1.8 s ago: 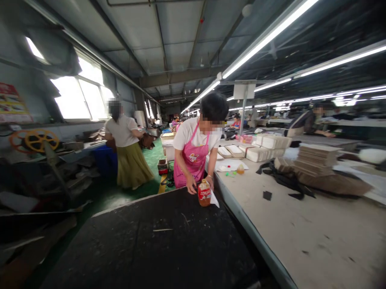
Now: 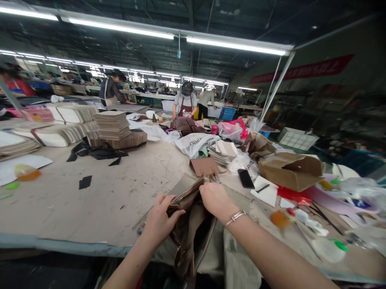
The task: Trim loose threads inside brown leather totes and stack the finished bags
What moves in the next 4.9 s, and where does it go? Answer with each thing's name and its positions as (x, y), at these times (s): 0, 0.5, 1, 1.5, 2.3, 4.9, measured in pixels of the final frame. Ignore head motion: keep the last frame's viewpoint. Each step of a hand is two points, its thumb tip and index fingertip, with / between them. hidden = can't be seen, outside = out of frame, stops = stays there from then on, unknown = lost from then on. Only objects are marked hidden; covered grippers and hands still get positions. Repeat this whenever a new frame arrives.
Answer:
brown leather tote bag: (193, 223) (194, 231) (193, 225) (194, 230) (190, 225) (182, 243)
left hand: (181, 209)/(178, 198) (180, 211)/(179, 198) (179, 206)/(179, 192) (176, 206)/(180, 194) (174, 206)/(177, 199) (171, 213)/(170, 212)
right hand: (207, 193)/(204, 196) (198, 208)/(201, 202) (201, 207)/(196, 206) (194, 211)/(196, 206) (195, 193)/(200, 197) (176, 201)/(179, 202)

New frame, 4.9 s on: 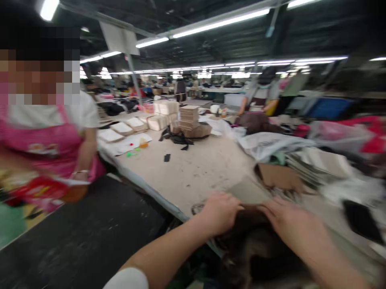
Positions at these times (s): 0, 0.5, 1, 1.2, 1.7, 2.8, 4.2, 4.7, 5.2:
brown leather tote bag: (256, 250) (257, 245) (262, 248) (252, 245) (259, 249) (265, 257) hidden (263, 258) (250, 245)
left hand: (246, 213)/(242, 210) (245, 205)/(242, 205) (253, 203)/(250, 207) (252, 203)/(247, 205) (255, 207)/(248, 211) (279, 216)/(276, 214) unknown
right hand: (252, 203)/(253, 206) (269, 208)/(272, 215) (269, 219)/(270, 196) (278, 226)/(271, 202) (292, 218)/(295, 215) (294, 214)/(291, 213) unknown

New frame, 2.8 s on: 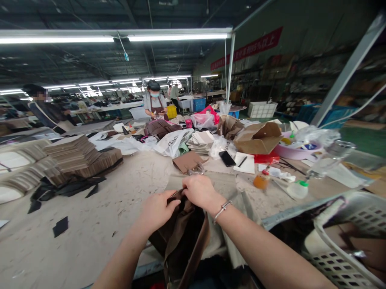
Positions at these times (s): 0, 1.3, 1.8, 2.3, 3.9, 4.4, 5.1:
brown leather tote bag: (182, 239) hidden (186, 238) (178, 238) (179, 219) (178, 246) (169, 222)

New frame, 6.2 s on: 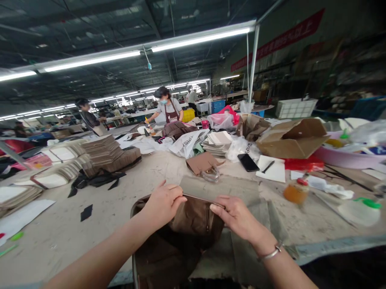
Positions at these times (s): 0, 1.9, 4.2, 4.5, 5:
brown leather tote bag: (176, 238) (181, 226) (198, 238) (201, 250) (204, 245)
left hand: (184, 197)/(182, 200) (181, 205)/(176, 206) (177, 221)/(178, 201) (184, 204)/(184, 196) (193, 205)/(192, 189)
right hand: (212, 205)/(219, 217) (199, 201)/(203, 205) (196, 201)/(204, 209) (205, 199)/(214, 209) (208, 199)/(215, 207)

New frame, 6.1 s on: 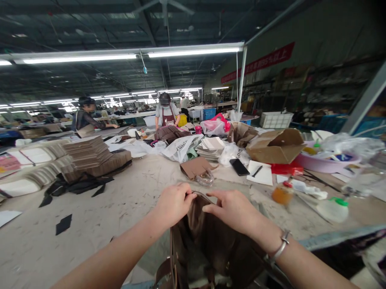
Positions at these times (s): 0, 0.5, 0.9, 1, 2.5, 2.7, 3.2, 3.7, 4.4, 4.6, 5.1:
brown leather tote bag: (211, 245) (211, 247) (207, 245) (202, 246) (202, 243) (201, 243) (202, 244) (202, 242) (205, 242) (204, 243) (205, 248)
left hand: (194, 194)/(190, 197) (192, 194)/(189, 196) (196, 200)/(193, 190) (191, 207)/(189, 186) (184, 197)/(182, 197) (183, 195)/(183, 196) (183, 197)/(181, 194) (184, 196)/(183, 197) (191, 200)/(190, 196) (190, 196)/(190, 198) (191, 195)/(193, 196)
right hand: (206, 207)/(207, 200) (200, 201)/(206, 201) (204, 195)/(210, 201) (205, 194)/(210, 200) (206, 192)/(210, 199) stops

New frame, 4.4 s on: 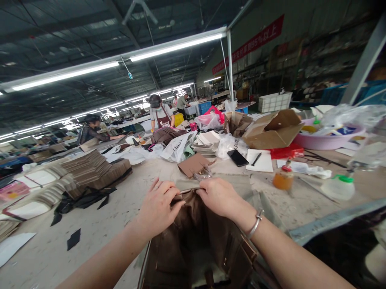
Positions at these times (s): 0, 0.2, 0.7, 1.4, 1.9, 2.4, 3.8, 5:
brown leather tote bag: (198, 242) (197, 243) (199, 249) (201, 242) (204, 236) (194, 234) (199, 237) (203, 232)
left hand: (181, 201)/(180, 198) (180, 198)/(180, 200) (182, 196)/(184, 197) (183, 193)/(182, 196) (180, 192)/(182, 194) (180, 198)/(176, 181) (180, 195)/(180, 198) (183, 191)/(187, 196)
right hand: (199, 189)/(202, 194) (199, 190)/(202, 194) (198, 190)/(202, 194) (199, 189)/(204, 195) (191, 199)/(198, 195) (190, 189)/(196, 193) (193, 191)/(187, 186) (188, 190)/(192, 194)

